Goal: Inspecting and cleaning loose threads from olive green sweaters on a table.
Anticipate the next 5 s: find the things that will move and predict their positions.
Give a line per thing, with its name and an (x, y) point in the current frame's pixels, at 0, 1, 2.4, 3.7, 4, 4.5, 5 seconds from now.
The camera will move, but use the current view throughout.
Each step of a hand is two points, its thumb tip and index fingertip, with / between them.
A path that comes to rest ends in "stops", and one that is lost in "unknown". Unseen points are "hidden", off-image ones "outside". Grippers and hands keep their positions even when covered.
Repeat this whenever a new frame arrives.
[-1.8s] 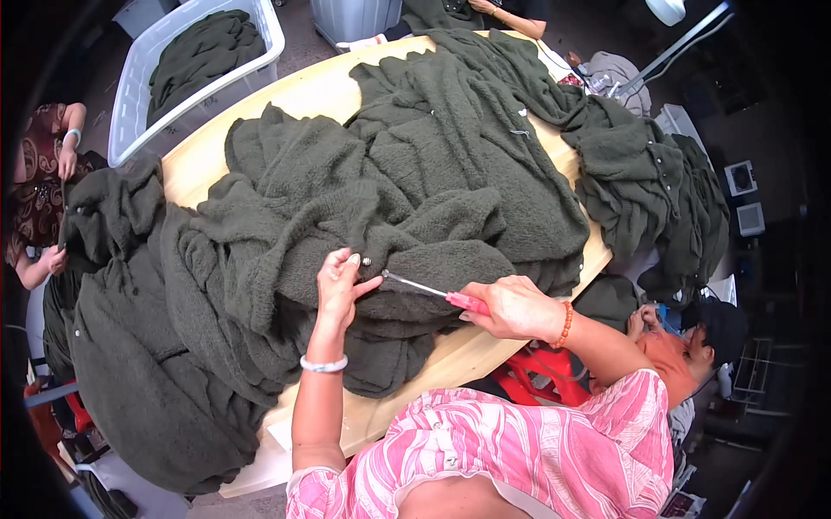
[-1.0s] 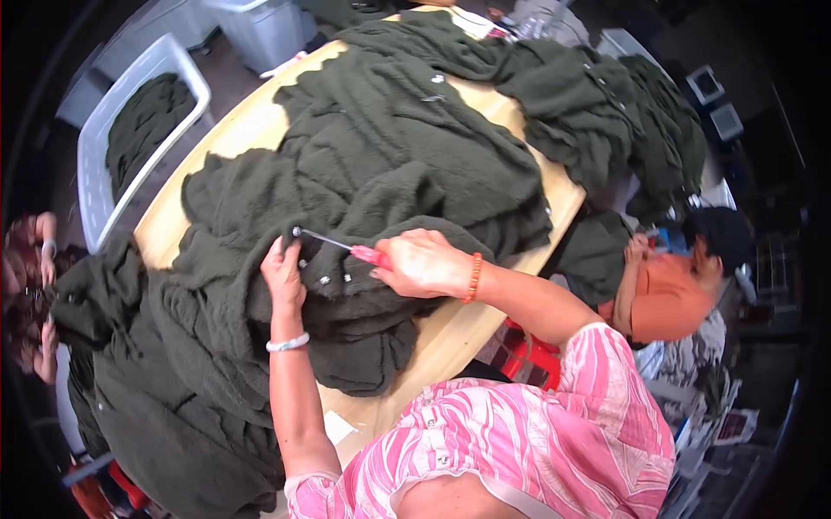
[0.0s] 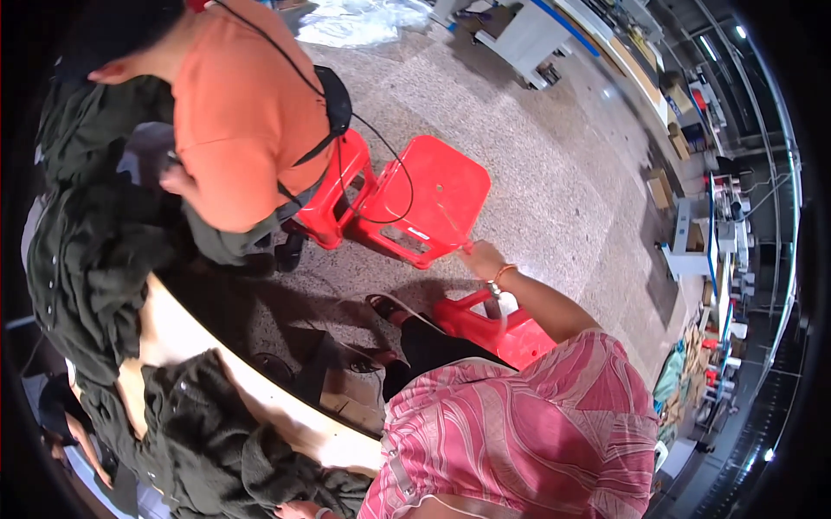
pink-handled metal tool: (458, 236) (475, 199) hidden hidden hidden hidden hidden
olive green buttoned sweater: (279, 477) (276, 471) outside outside outside (279, 510) outside
left hand: (266, 494)/(269, 495) (284, 488)/(283, 486) unknown
right hand: (458, 254)/(474, 261) (477, 222)/(478, 207) unknown

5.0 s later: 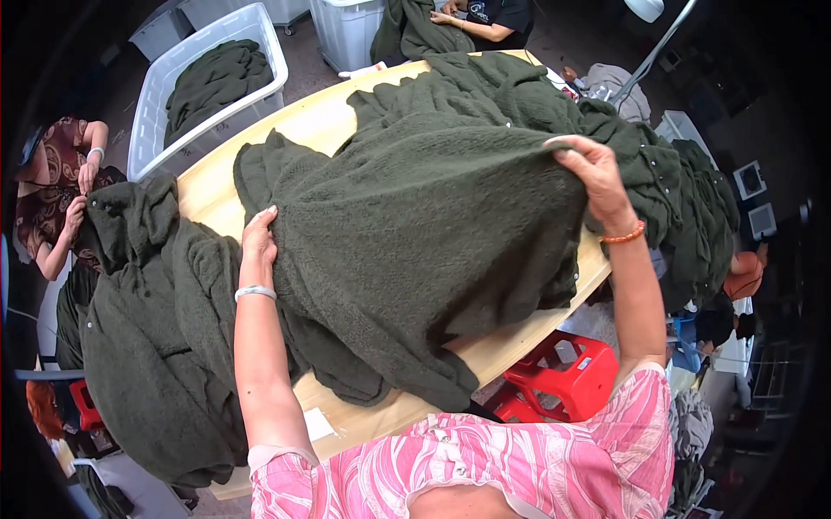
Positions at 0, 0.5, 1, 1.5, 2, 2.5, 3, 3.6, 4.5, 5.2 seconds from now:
olive green buttoned sweater: (403, 240) (428, 241) (445, 248) (494, 244) (504, 229) (466, 232) (446, 241) (437, 250) (445, 244) (419, 250)
left hand: (273, 207)/(275, 205) (353, 299)/(350, 296) (343, 320)/(348, 319) (379, 287)/(382, 288) (447, 238)/(448, 236) (421, 235)/(422, 229) (327, 297)/(327, 290) (368, 301)/(372, 301) (374, 323)/(355, 306) (362, 322)/(362, 316)
right hand: (560, 153)/(547, 147) (550, 187)/(547, 177) (367, 313)/(364, 314) (371, 302)/(376, 297) (368, 296)/(360, 296) (357, 328)/(351, 326) (374, 333)/(369, 322) (387, 311)/(374, 302) (383, 305)/(374, 294) (380, 324)/(372, 314)

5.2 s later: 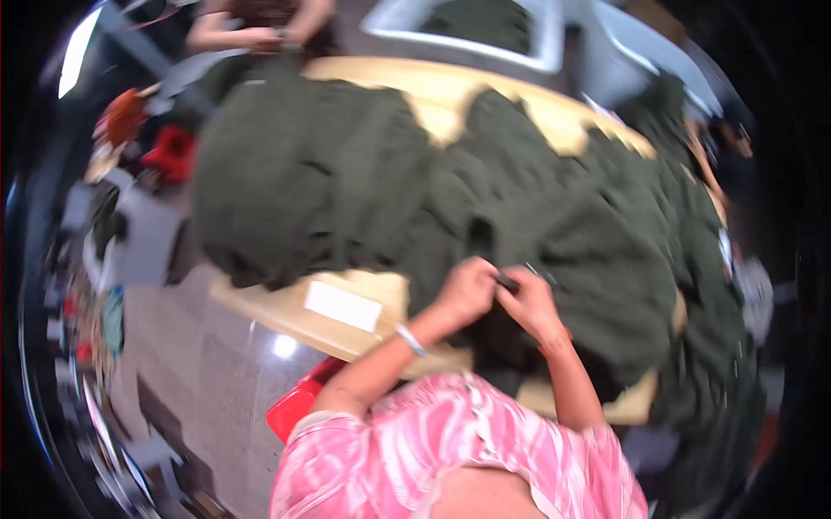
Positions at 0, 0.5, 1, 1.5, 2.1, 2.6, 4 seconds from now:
olive green buttoned sweater: (571, 266) (583, 279) (579, 275) (578, 278) (584, 276) (581, 277) (589, 287)
left hand: (489, 277)/(492, 273) (483, 284)/(486, 284) (484, 284)/(486, 284) (484, 288)/(487, 288) (486, 284)/(490, 284) (457, 273)/(459, 270) (488, 304)/(491, 299)
right hand: (500, 290)/(500, 278) (500, 297)/(501, 285) (499, 296)/(502, 284) (496, 300)/(492, 296) (498, 300)/(496, 298) (514, 300)/(513, 293) (511, 293)/(506, 302)

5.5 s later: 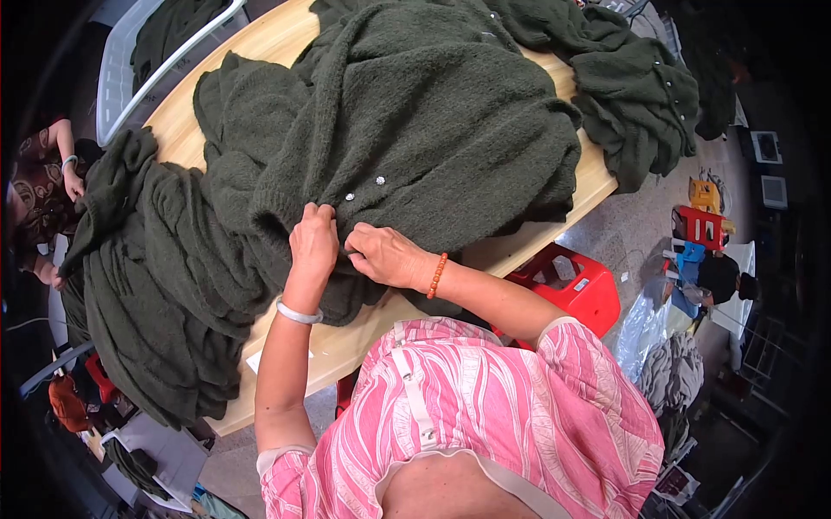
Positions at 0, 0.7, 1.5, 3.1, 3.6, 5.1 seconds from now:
left hand: (333, 218)/(329, 216) (341, 226)/(336, 236) (339, 244)/(339, 239) (339, 259)/(340, 261) (336, 250)/(335, 250) (341, 273)/(330, 266)
right hand: (354, 257)/(355, 250) (355, 237)/(352, 223) (357, 247)/(355, 237) (367, 259)/(358, 257) (354, 261)/(354, 251) (353, 271)/(358, 266)

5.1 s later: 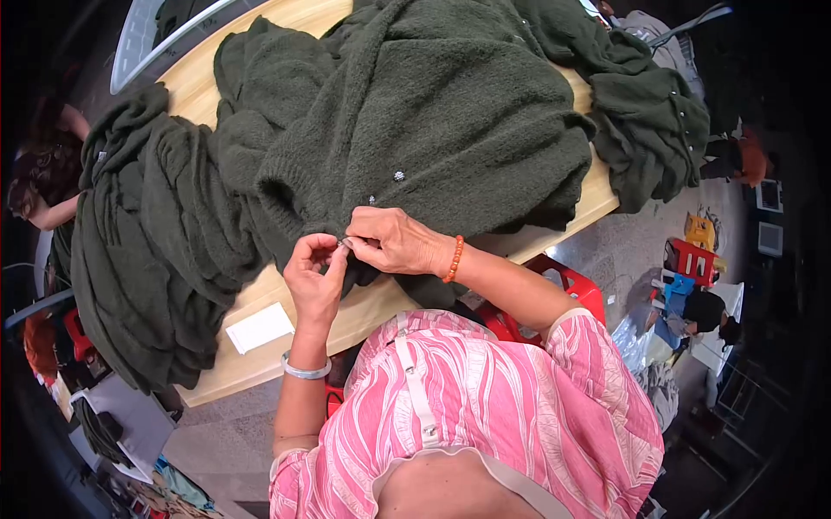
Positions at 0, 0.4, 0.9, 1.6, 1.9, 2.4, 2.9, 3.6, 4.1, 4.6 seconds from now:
olive green buttoned sweater: (428, 143) (427, 143) (424, 143) (435, 136) (448, 137) (462, 141) (438, 134) (446, 137) (453, 149) (447, 125)
left hand: (340, 247)/(330, 238) (343, 245)/(335, 241) (344, 247)/(336, 242) (331, 246)/(325, 245) (326, 238)/(320, 241) (337, 239)/(329, 236) (318, 236)/(317, 219) (370, 233)/(366, 228) (353, 241)/(351, 233) (355, 192)/(352, 190)
right hand: (354, 245)/(359, 242) (353, 240)/(362, 243) (353, 235)/(366, 239) (345, 239)/(356, 241) (337, 236)/(341, 234) (336, 226)/(342, 231) (383, 222)/(380, 214) (377, 208)/(380, 222) (366, 241)/(367, 237) (384, 239)/(377, 239)

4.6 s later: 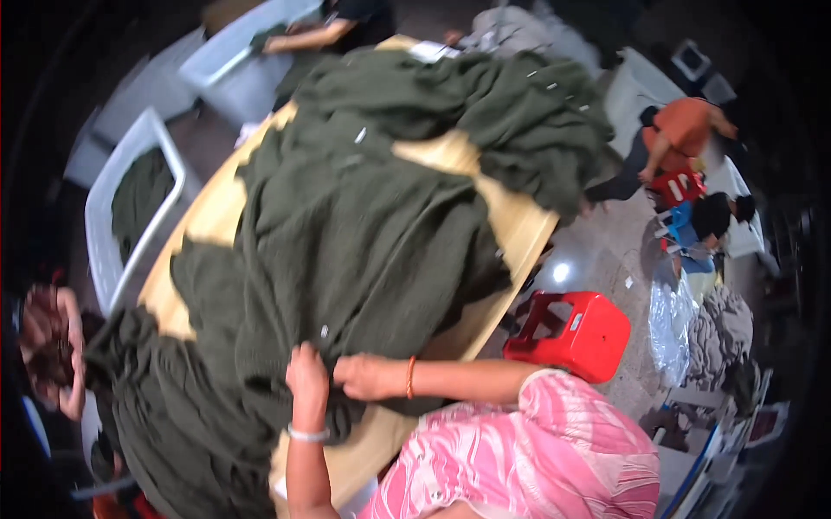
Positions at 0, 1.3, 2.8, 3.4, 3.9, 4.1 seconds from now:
olive green buttoned sweater: (357, 266) (365, 266) (387, 283) (360, 291) (359, 283) (360, 277)
left hand: (316, 354)/(313, 353) (329, 372)/(330, 367) (330, 372)/(332, 371) (321, 380)/(313, 375) (356, 367)/(350, 369) (364, 368)/(357, 367)
right hand: (349, 385)/(345, 386) (342, 367)/(344, 360) (349, 378)/(347, 376) (365, 359)/(362, 353) (356, 355)/(361, 358) (364, 368)/(364, 360)

